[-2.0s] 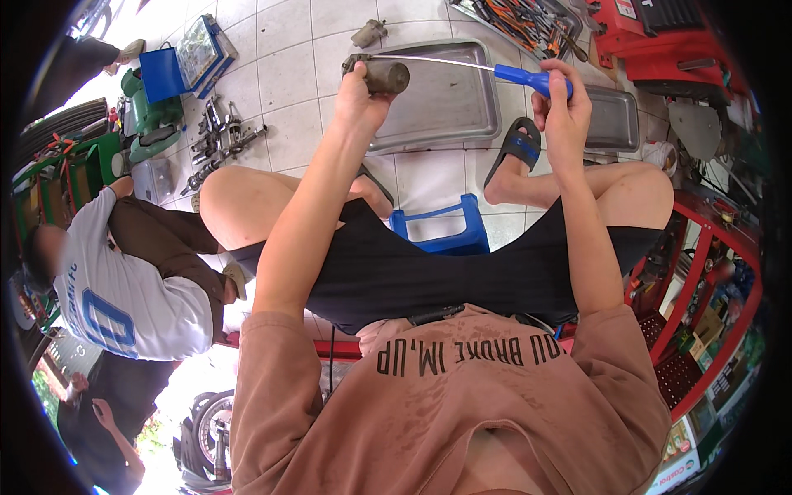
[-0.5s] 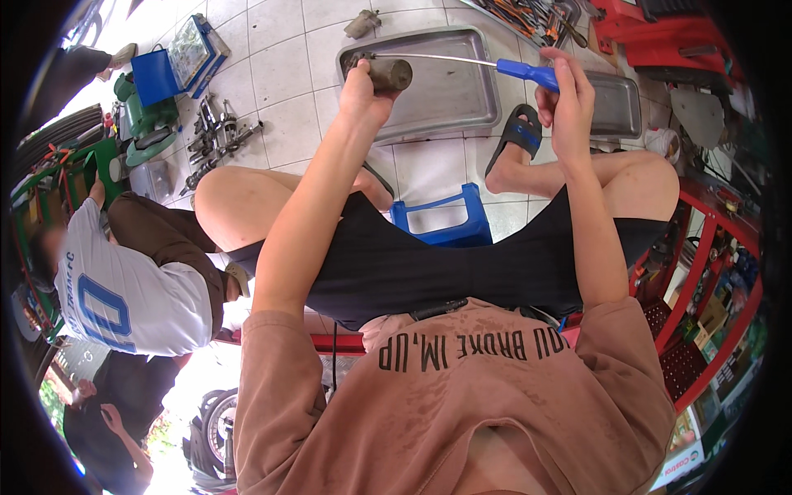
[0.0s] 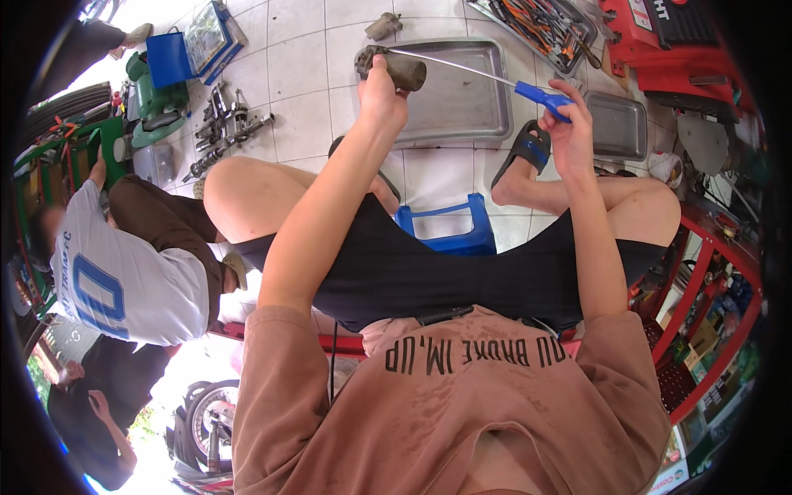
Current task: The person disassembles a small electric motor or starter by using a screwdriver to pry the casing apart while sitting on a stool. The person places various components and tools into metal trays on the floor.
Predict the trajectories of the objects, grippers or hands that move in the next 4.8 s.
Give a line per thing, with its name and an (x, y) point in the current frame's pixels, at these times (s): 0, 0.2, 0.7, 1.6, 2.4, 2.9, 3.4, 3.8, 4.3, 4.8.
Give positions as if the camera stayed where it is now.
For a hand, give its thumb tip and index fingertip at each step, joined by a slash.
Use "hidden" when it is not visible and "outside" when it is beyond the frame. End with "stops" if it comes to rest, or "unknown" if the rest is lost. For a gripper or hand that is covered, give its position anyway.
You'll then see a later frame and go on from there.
right hand: (568, 92)/(552, 82) (561, 100)/(546, 87) (563, 96)/(553, 82) (557, 91)/(541, 82) (553, 97)/(541, 79) (549, 98)/(534, 87) (539, 102)/(540, 96) (560, 97)/(549, 115) (565, 101)/(549, 90) (561, 105)/(556, 98)

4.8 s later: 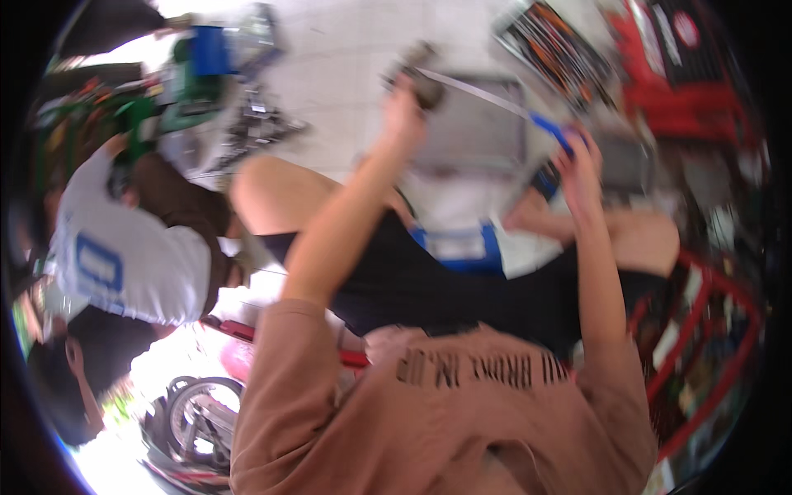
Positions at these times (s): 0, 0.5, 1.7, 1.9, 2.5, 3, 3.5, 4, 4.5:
small grey-brown starter motor: (420, 87) (416, 87) (411, 84) (410, 84) (410, 83) (409, 84) (402, 83) (409, 84) (413, 86)
left hand: (401, 73)/(412, 75) (397, 71)/(407, 69) (392, 71)/(401, 69) (389, 71)/(399, 70) (390, 68)/(400, 68) (389, 69)/(399, 68) (384, 68)/(393, 70) (390, 69)/(398, 70) (396, 70)/(402, 70)
right hand: (571, 132)/(567, 126) (574, 134)/(558, 128) (565, 134)/(548, 130) (562, 134)/(546, 126) (561, 135)/(547, 129) (561, 134)/(554, 125) (559, 132)/(546, 130) (563, 135)/(552, 129) (568, 135)/(559, 134)

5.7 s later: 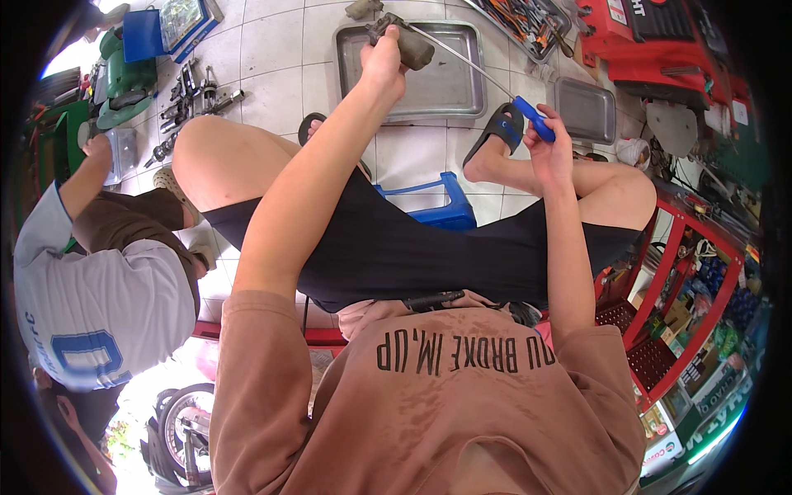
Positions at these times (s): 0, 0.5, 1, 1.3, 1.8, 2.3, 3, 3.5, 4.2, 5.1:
small grey-brown starter motor: (406, 43) (401, 47) (411, 70) (411, 81) (407, 75) (410, 72) (404, 80) (405, 80) (410, 71) (374, 34)
long blue-handled screwdriver: (515, 99) (511, 98) (504, 107) (498, 111) (493, 108) (497, 107) (501, 112) (502, 116) (530, 72) (564, 65)
left hand: (392, 27)/(388, 31) (389, 31)/(386, 34) (402, 55)/(394, 61) (402, 67)/(400, 70) (394, 61)/(399, 62) (399, 59)/(398, 61) (398, 65)/(393, 67) (400, 66)/(392, 69) (408, 57)/(413, 61) (349, 7)/(380, 15)
right hand: (550, 112)/(538, 105) (547, 116)/(536, 109) (537, 112)/(525, 113) (530, 114)/(519, 115) (519, 116)/(512, 116) (525, 113)/(518, 113) (518, 118)/(516, 121) (515, 124)/(516, 127) (551, 83)/(553, 82) (605, 92)/(602, 82)

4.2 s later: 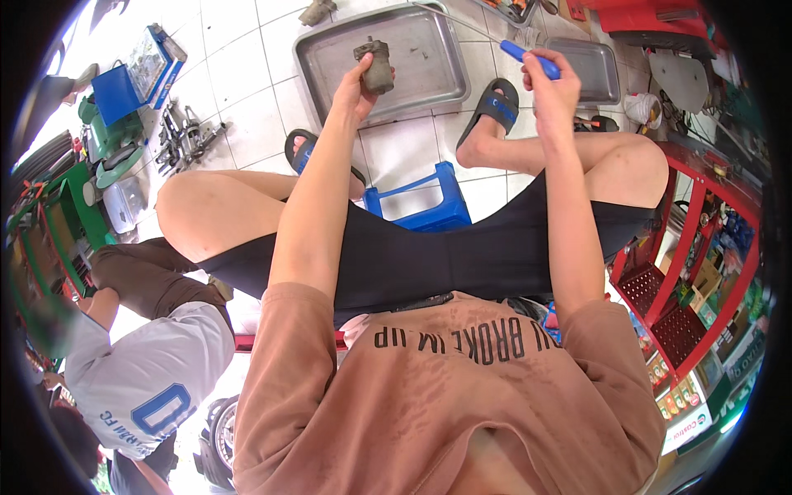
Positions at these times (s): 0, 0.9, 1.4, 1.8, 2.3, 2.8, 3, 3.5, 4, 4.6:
small grey-brown starter motor: (376, 68) (315, 50) (319, 50) (327, 47) (327, 47) (326, 47) (318, 48) (303, 55) (312, 57) (301, 54)
long blue-handled screwdriver: (501, 45) (522, 39) (460, 56) (462, 54) (462, 51) (454, 53) (436, 54) (415, 86) (416, 57) (400, 41)
left hand: (368, 55)/(378, 56) (279, 30)/(317, 27) (281, 33)/(315, 29) (286, 31)/(321, 28) (286, 30)/(321, 27) (283, 30)/(316, 27) (276, 34)/(303, 30) (265, 44)/(288, 40) (273, 49)/(293, 47) (264, 49)/(286, 43)
right hand: (527, 54)/(531, 51) (582, 65)/(577, 51) (520, 82)/(517, 65) (519, 79)/(520, 62) (519, 77)/(517, 61) (509, 79)/(511, 61) (487, 84)/(490, 64) (452, 97)/(416, 97) (464, 67)/(465, 57) (459, 52)/(461, 25)

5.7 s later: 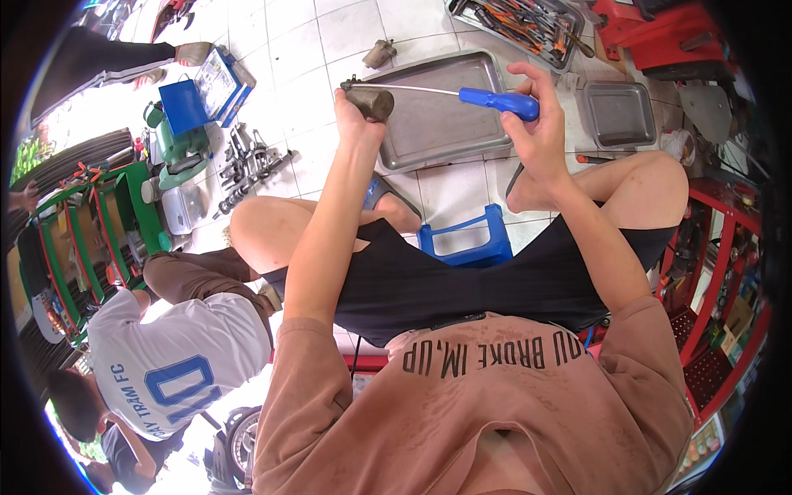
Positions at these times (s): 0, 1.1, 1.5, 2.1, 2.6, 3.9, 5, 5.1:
long blue-handled screwdriver: (460, 94) (451, 93) (466, 93) (458, 82) (464, 73) (470, 80) (457, 93) (457, 97)
left hand: (336, 91)/(355, 86) (328, 96)/(353, 88) (340, 90)/(367, 100) (335, 86)/(362, 92) (337, 86)/(365, 93) (336, 84)/(358, 85) (333, 93)/(353, 87) (333, 95)/(353, 89)
right hand: (506, 100)/(512, 71) (494, 102)/(488, 75) (512, 92)/(502, 71) (510, 71)/(500, 58) (516, 59)/(502, 50) (517, 78)/(507, 60) (508, 102)/(503, 78) (506, 102)/(501, 77)

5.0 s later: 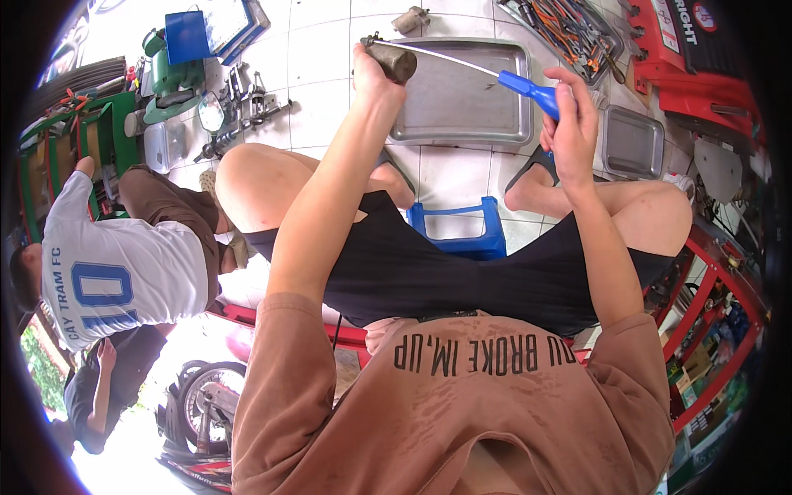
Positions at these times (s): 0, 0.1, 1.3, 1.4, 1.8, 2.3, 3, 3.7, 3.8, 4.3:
small grey-brown starter motor: (391, 59) (392, 62) (384, 61) (386, 60) (390, 61) (390, 60) (405, 65) (450, 91) (447, 90) (443, 91)
long blue-handled screwdriver: (499, 77) (500, 80) (498, 78) (497, 80) (497, 78) (496, 83) (517, 91) (537, 110) stops
left hand: (356, 46)/(379, 44) (357, 47)/(377, 47) (353, 48)/(374, 45) (354, 46)/(375, 44) (356, 47)/(378, 45) (354, 47)/(374, 47) (375, 46)/(391, 55) (423, 76)/(436, 83) (420, 76)/(433, 83) (416, 75)/(430, 83)
right hand: (549, 100)/(549, 76) (548, 100)/(550, 75) (550, 89)/(552, 66) (547, 90)/(549, 69) (551, 93)/(541, 74) (552, 96)/(541, 71) (566, 104)/(552, 90) (575, 120)/(571, 105) (570, 122)/(566, 108) (572, 116)/(572, 102)

